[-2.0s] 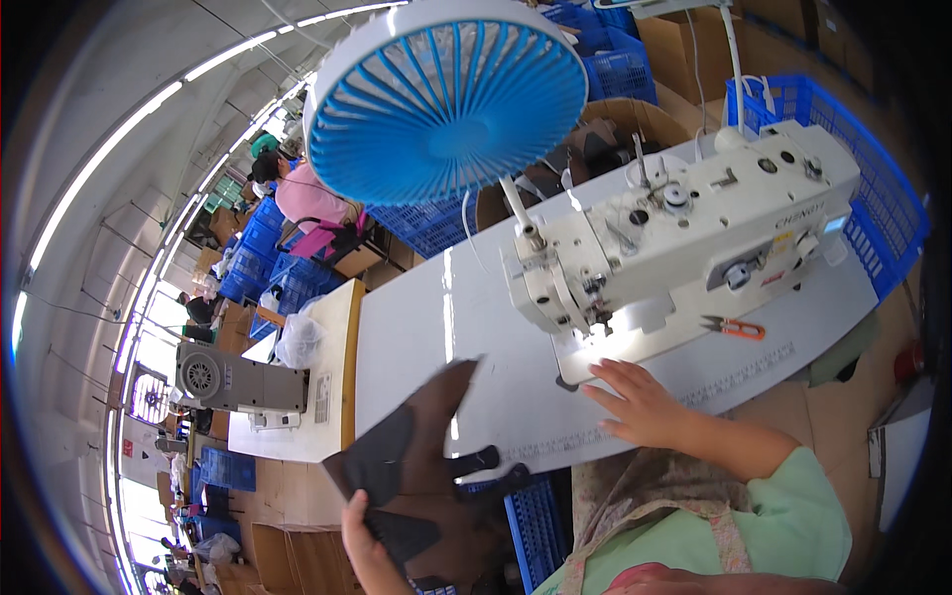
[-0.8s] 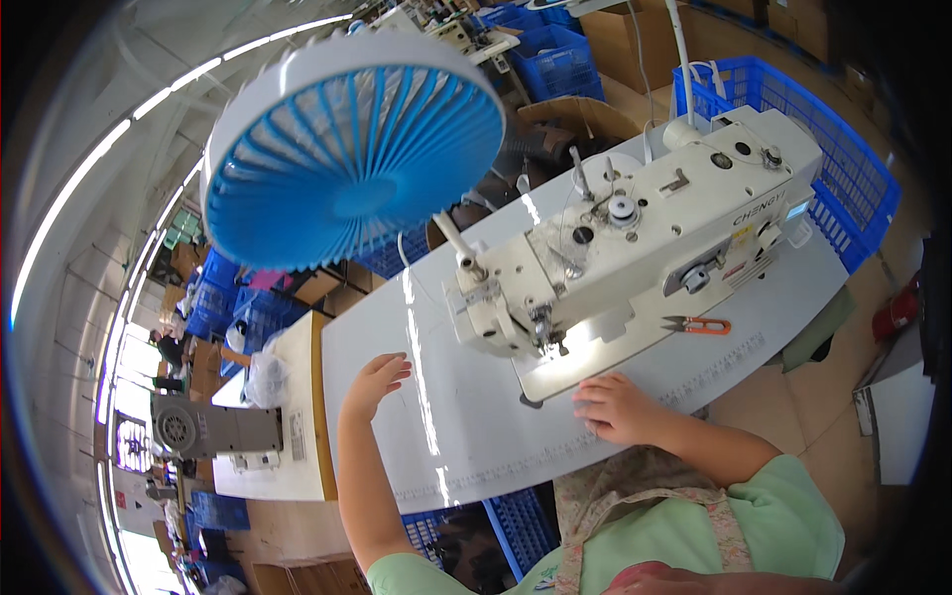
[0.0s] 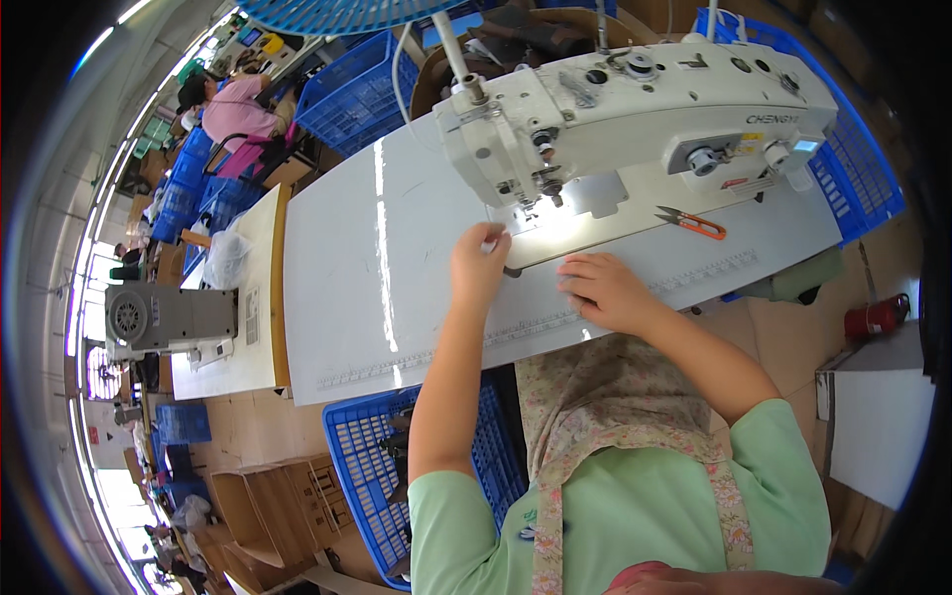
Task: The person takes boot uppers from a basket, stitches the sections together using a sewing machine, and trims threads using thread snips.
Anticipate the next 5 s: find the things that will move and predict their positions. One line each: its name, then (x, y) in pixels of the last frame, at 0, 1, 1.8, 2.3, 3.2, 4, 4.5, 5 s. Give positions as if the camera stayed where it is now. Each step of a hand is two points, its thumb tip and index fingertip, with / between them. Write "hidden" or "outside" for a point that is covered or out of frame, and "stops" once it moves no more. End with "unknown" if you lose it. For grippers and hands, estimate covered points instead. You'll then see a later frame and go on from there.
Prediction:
brown and black boot upper: hidden hidden hidden hidden hidden (441, 441) (429, 457) (365, 454)
left hand: (509, 240)/(504, 235) (522, 217)/(518, 219) (524, 216)/(517, 220) (515, 240)/(512, 240) (475, 252)/(475, 237) (434, 421)/(424, 428) (443, 456)/(435, 474) (371, 478)/(375, 496)
right hand: (577, 300)/(567, 290) (573, 295)/(561, 282) (467, 229)/(488, 183) (549, 237)/(534, 214) (559, 243)/(556, 236) (521, 344)/(503, 325) (517, 349)/(499, 330) (486, 422)/(461, 359)

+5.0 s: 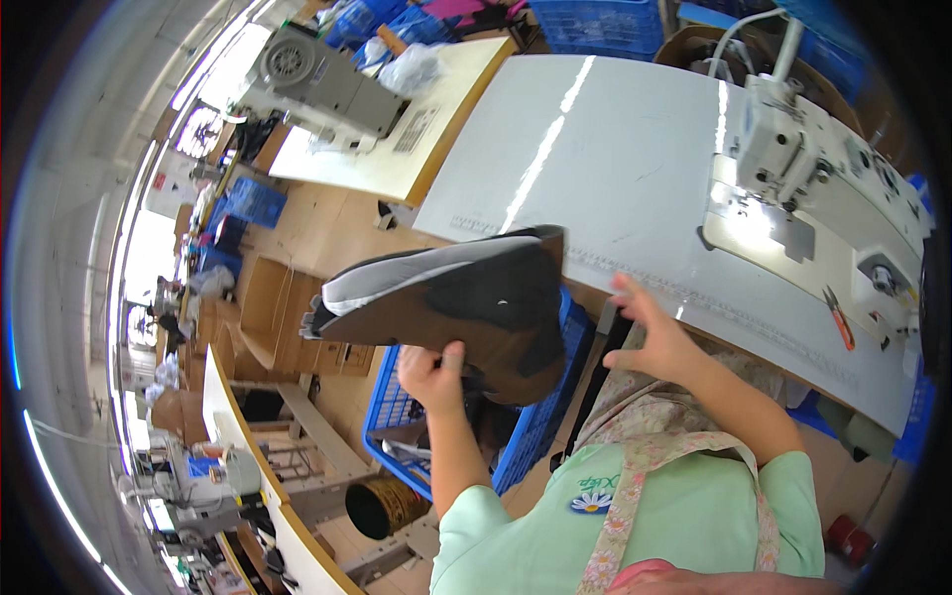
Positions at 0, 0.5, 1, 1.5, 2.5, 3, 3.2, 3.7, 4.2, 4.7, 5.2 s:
brown and black boot upper: (469, 312) (626, 289) (632, 324) (697, 329) (700, 329) (738, 319) (737, 314) (734, 311) (728, 309) (727, 311) (724, 330)
left hand: (462, 338)/(446, 359) (589, 315)/(546, 269) (610, 361)/(575, 334) (671, 345)/(626, 358) (700, 244)/(669, 283) (715, 251)/(740, 234) (686, 263)/(737, 238) (677, 280)/(737, 242) (672, 285)/(714, 253) (670, 289)/(710, 264) (675, 283)/(708, 268)
right hand: (608, 353)/(618, 284) (667, 339)/(692, 288) (691, 424)/(694, 360) (766, 359)/(714, 313) (704, 403)/(768, 323) (769, 309)/(767, 285) (768, 308)/(766, 285) (765, 309)/(769, 282) (763, 304)/(767, 286) (766, 301)/(766, 288) (761, 264)/(776, 267)

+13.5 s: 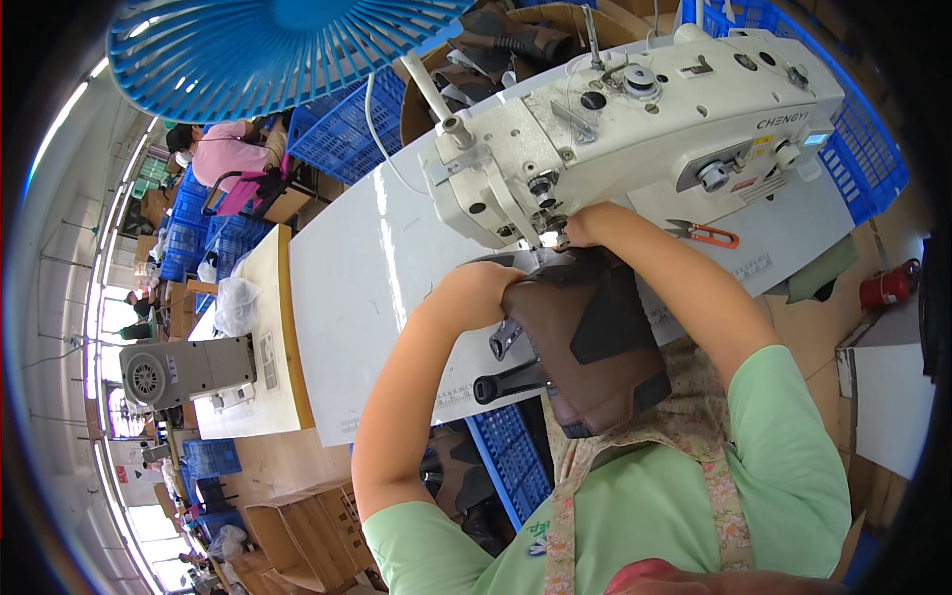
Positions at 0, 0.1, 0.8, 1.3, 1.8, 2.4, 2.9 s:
brown and black boot upper: (577, 335) (575, 337) (539, 376) (562, 390) (567, 394) (568, 396) (559, 402)
orange thread snips: (705, 234) (705, 234) (705, 234) (691, 227) (635, 325) (623, 338) (613, 315)
left hand: (493, 305)/(523, 278) (495, 315)/(523, 286) (488, 382)/(506, 344) (511, 401)/(531, 368) (520, 411)/(542, 378) (526, 412)/(549, 385) (520, 419)/(538, 402)

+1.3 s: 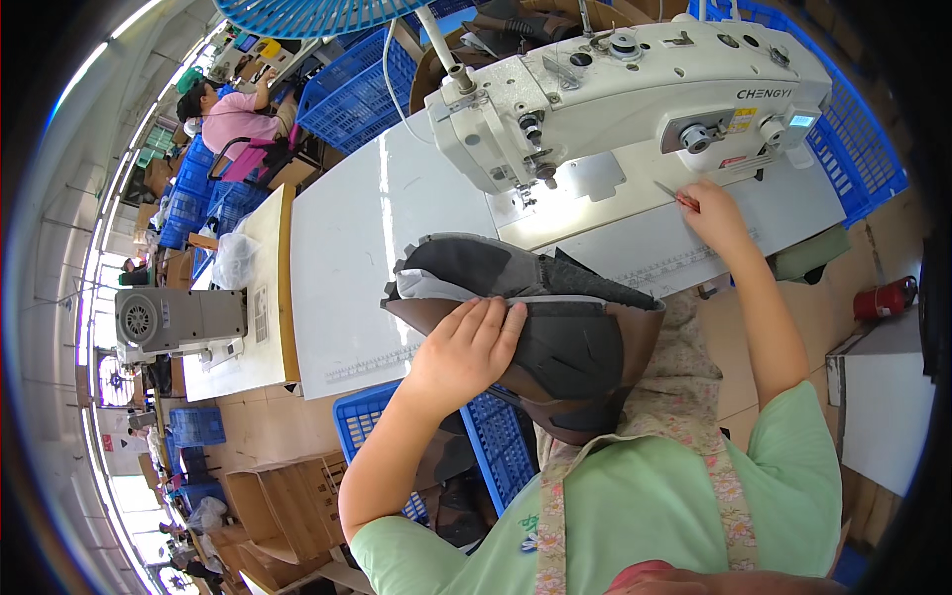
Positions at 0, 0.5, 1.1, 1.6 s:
orange thread snips: (681, 198) (617, 247) (605, 255) (597, 237)
left hand: (496, 340)/(519, 304) (505, 348)/(528, 314) (511, 350)/(534, 319) (504, 356)/(523, 335)
right hand: (686, 207)/(686, 193) (620, 257)/(605, 228) (605, 277)/(589, 247) (583, 276)/(580, 252)

